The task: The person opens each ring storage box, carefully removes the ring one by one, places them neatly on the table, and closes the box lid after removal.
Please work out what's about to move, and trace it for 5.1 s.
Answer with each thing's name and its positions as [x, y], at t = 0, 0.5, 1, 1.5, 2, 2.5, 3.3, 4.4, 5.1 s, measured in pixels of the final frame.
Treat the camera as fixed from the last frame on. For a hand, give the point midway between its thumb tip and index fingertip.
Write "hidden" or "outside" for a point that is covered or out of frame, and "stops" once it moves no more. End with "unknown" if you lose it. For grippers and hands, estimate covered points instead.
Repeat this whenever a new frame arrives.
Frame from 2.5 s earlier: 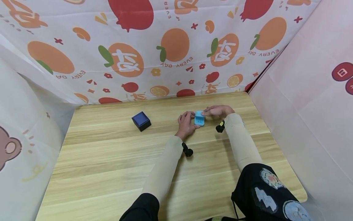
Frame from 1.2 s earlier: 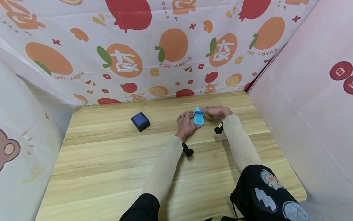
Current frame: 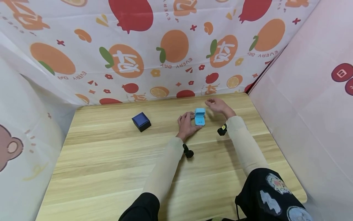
right hand: [197, 101] [195, 101] [192, 106] [193, 111] [194, 116] [194, 118] [193, 121] stops

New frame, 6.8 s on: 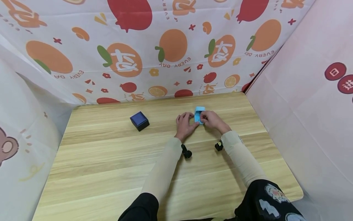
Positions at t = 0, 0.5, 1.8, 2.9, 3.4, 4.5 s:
right hand: [193, 120] [193, 120] [195, 124] [193, 129] stops

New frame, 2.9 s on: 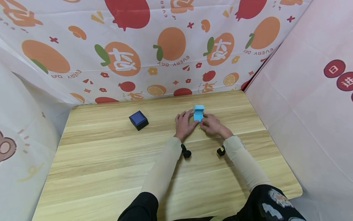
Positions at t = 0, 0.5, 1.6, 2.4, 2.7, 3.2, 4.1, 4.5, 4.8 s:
right hand: [193, 128] [192, 128] [192, 128] [192, 127] [192, 126] [193, 125] [192, 119] [192, 113] [189, 106]

